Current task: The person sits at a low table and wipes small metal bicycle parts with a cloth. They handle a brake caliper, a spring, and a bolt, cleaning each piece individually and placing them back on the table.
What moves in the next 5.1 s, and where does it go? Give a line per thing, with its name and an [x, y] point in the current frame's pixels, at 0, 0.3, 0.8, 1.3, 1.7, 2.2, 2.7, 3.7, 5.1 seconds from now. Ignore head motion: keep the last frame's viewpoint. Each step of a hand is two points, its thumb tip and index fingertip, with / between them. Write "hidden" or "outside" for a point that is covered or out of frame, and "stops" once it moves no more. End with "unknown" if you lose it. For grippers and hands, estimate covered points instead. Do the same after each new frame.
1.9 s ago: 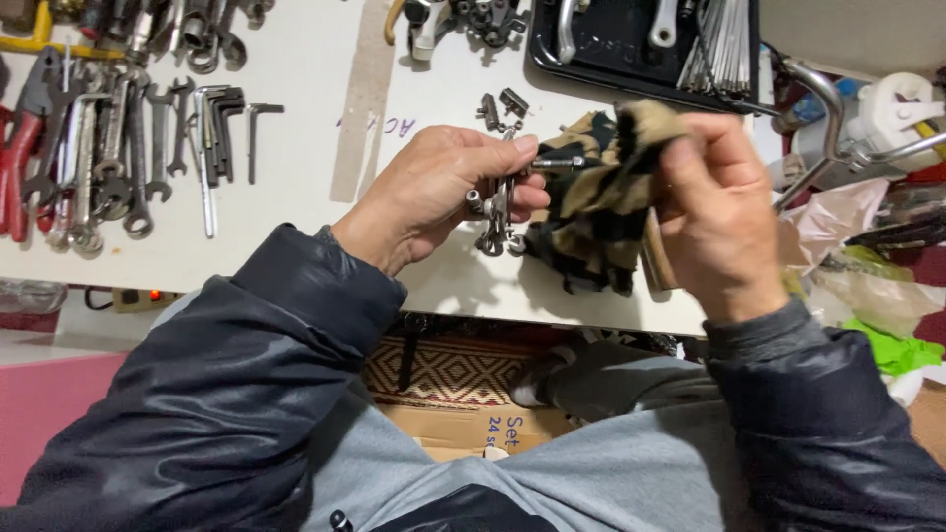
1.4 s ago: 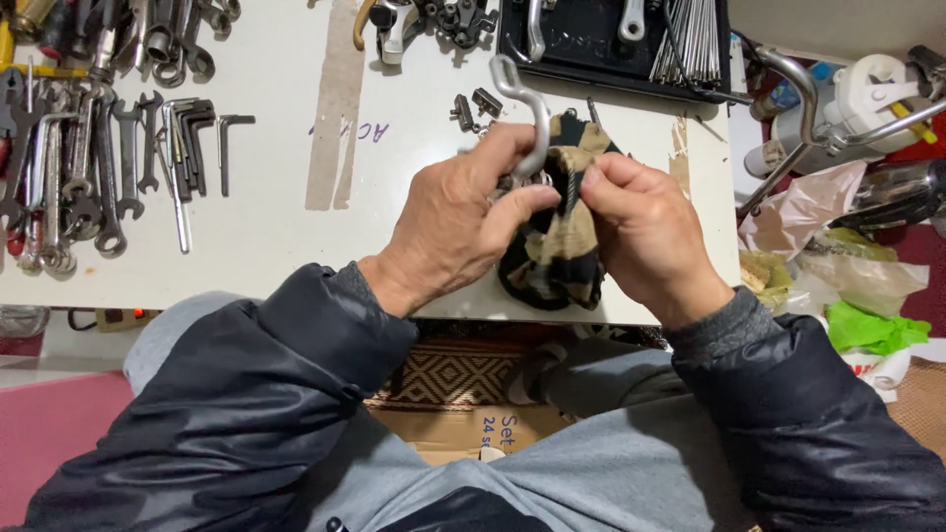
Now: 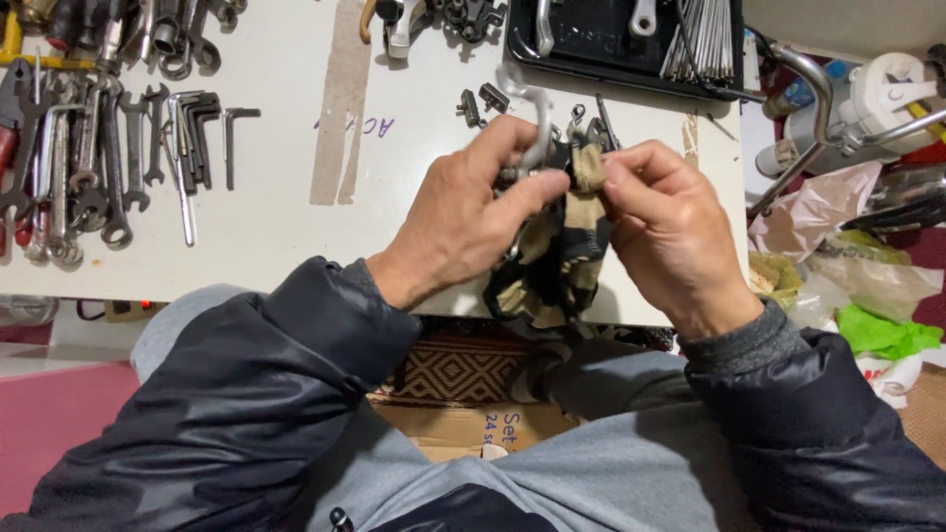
silver bicycle brake caliper: [532, 152] [499, 230] [503, 201] [502, 160] [462, 221] [490, 168] [461, 218] [458, 149] [482, 141]
camouflage cloth: [559, 244] [551, 241] [550, 238] [546, 233] [533, 214] [541, 246] [516, 238] [507, 230] [524, 223]
left hand: [564, 177]/[546, 161] [542, 170]/[540, 203] [537, 156]/[528, 170] [534, 173]/[519, 163] [490, 155]/[499, 198] [525, 162]/[503, 169] [490, 145]/[504, 182] [493, 125]/[492, 153] [521, 132]/[503, 150]
right hand: [602, 162]/[598, 162] [568, 206]/[572, 185] [589, 170]/[595, 149] [564, 178]/[569, 157] [546, 201]/[545, 173] [566, 173]/[573, 159] [534, 173]/[530, 157] [523, 152]/[531, 141] [562, 121]/[552, 134]

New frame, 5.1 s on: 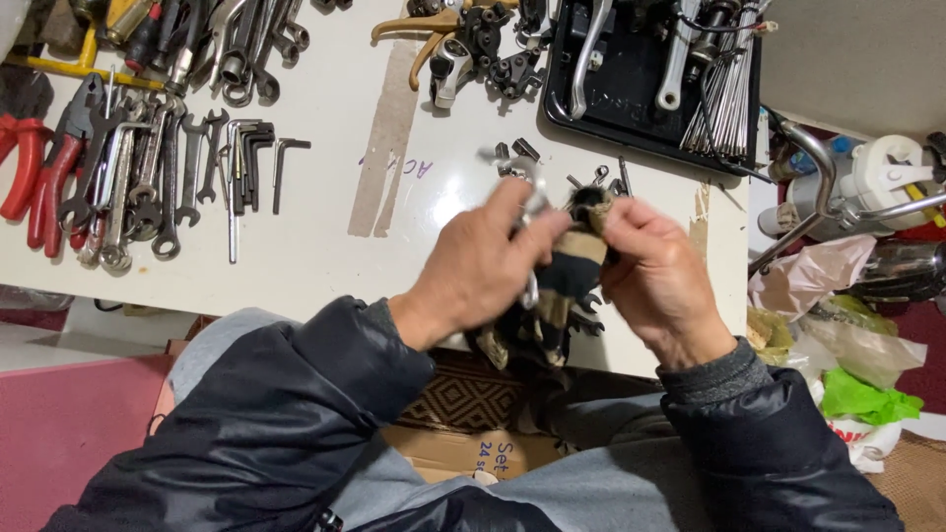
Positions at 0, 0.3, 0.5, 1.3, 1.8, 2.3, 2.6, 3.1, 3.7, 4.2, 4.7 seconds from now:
silver bicycle brake caliper: [529, 222] [502, 254] [509, 262] [509, 274] [533, 232] [521, 266] [540, 235] [513, 262] [516, 264] [536, 264] [522, 272]
camouflage cloth: [556, 293] [548, 289] [549, 297] [546, 307] [545, 307] [540, 309] [551, 304] [553, 289] [571, 269] [564, 292] [568, 267]
left hand: [567, 223]/[545, 228] [527, 188]/[532, 229] [538, 198]/[546, 237] [544, 210]/[554, 248] [572, 238]/[549, 230] [557, 214]/[555, 242] [574, 243]/[560, 232] [541, 192]/[552, 227] [550, 200]/[557, 244] [569, 210]/[557, 240] [550, 198]/[556, 241]
right hand: [599, 207]/[590, 218] [601, 219]/[591, 202] [580, 235]/[578, 222] [581, 256]/[576, 247] [587, 227]/[576, 251] [591, 232]/[580, 263] [594, 222]/[584, 247] [600, 241]/[594, 241] [642, 209]/[629, 201] [596, 233]/[589, 233] [596, 244]/[598, 215]

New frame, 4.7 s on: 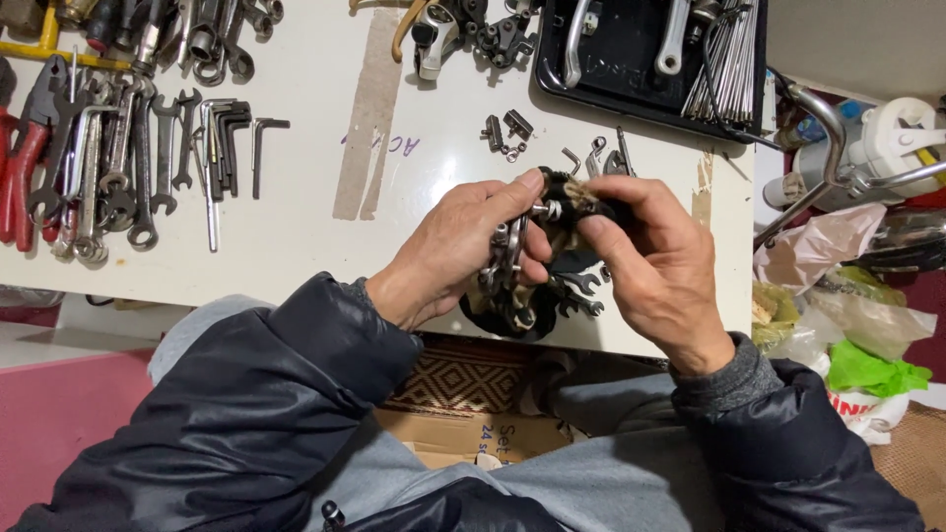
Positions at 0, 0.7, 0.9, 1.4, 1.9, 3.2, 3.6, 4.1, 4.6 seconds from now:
silver bicycle brake caliper: [510, 251] [513, 244] [535, 232] [519, 247] [512, 258] [525, 245] [528, 237] [504, 243] [515, 240]
camouflage cloth: [559, 244] [555, 252] [564, 258] [551, 273] [551, 279] [548, 296] [550, 289] stops
left hand: [537, 169]/[546, 217] [538, 167]/[541, 210] [570, 207]/[555, 232] [553, 179]/[548, 222] [549, 184]/[549, 230] [550, 171]/[557, 223] [557, 183]/[556, 213] [542, 176]/[539, 210] [544, 170]/[538, 209]
right hand: [588, 219]/[590, 186] [595, 220]/[590, 179] [588, 208]/[582, 200] [582, 222]/[593, 201] [573, 238]/[565, 228] [577, 222]/[571, 238] [599, 203]/[600, 182] [583, 221]/[586, 192] [612, 197]/[606, 189]

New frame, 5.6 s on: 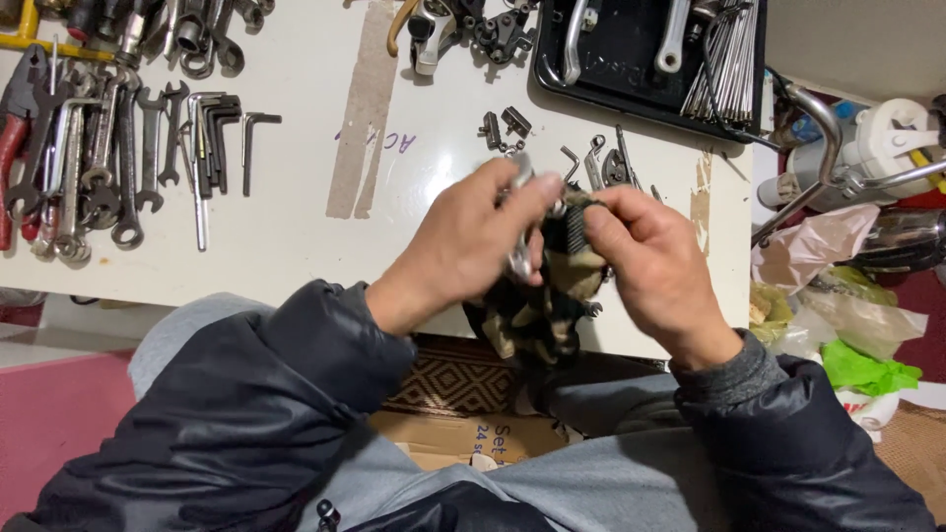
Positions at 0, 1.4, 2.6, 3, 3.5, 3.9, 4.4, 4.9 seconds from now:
silver bicycle brake caliper: [520, 222] [485, 214] [485, 213] [486, 210] [480, 207] [486, 211] stops
camouflage cloth: [547, 293] [760, 178] [645, 181] [675, 178] stops
silver offset ring wrench: [594, 166] [594, 166] [594, 166] [594, 166] [602, 205] [618, 185] [641, 175] [616, 220]
left hand: [557, 178]/[540, 204] [539, 160]/[531, 171] [519, 159]/[510, 173] [515, 162]/[517, 182] [518, 150]/[516, 176] [526, 167]/[521, 182] [527, 172]/[528, 188] [520, 157]/[517, 177]
right hand: [589, 212]/[571, 222] [939, 134]/[917, 98] [694, 174]/[684, 166] [609, 220]/[624, 218] [604, 216]/[607, 196] [629, 176]/[612, 163] [641, 179]/[628, 159] [638, 183]/[632, 110]

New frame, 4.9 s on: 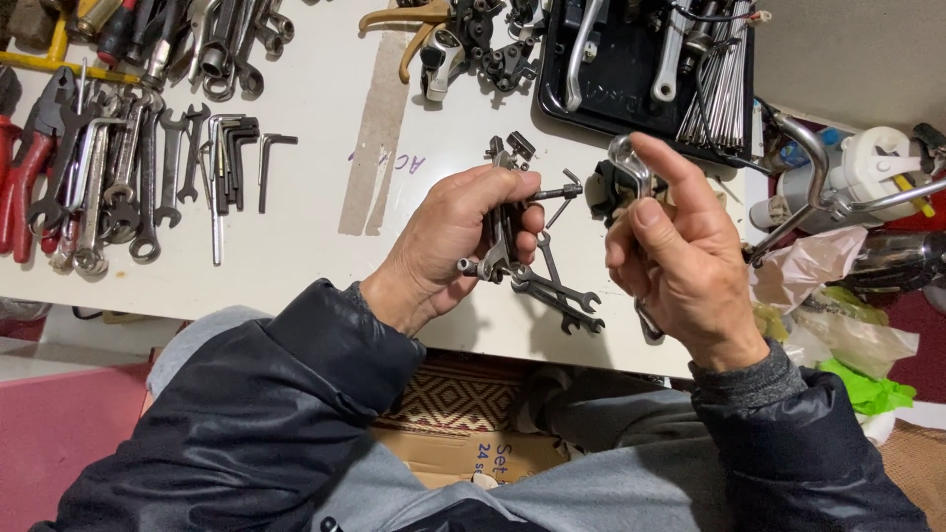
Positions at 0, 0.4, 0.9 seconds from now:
silver offset ring wrench: [640, 233] [618, 239] [600, 239]
right hand: [643, 204]/[635, 137] [624, 219]/[599, 172] [612, 220]/[585, 184]

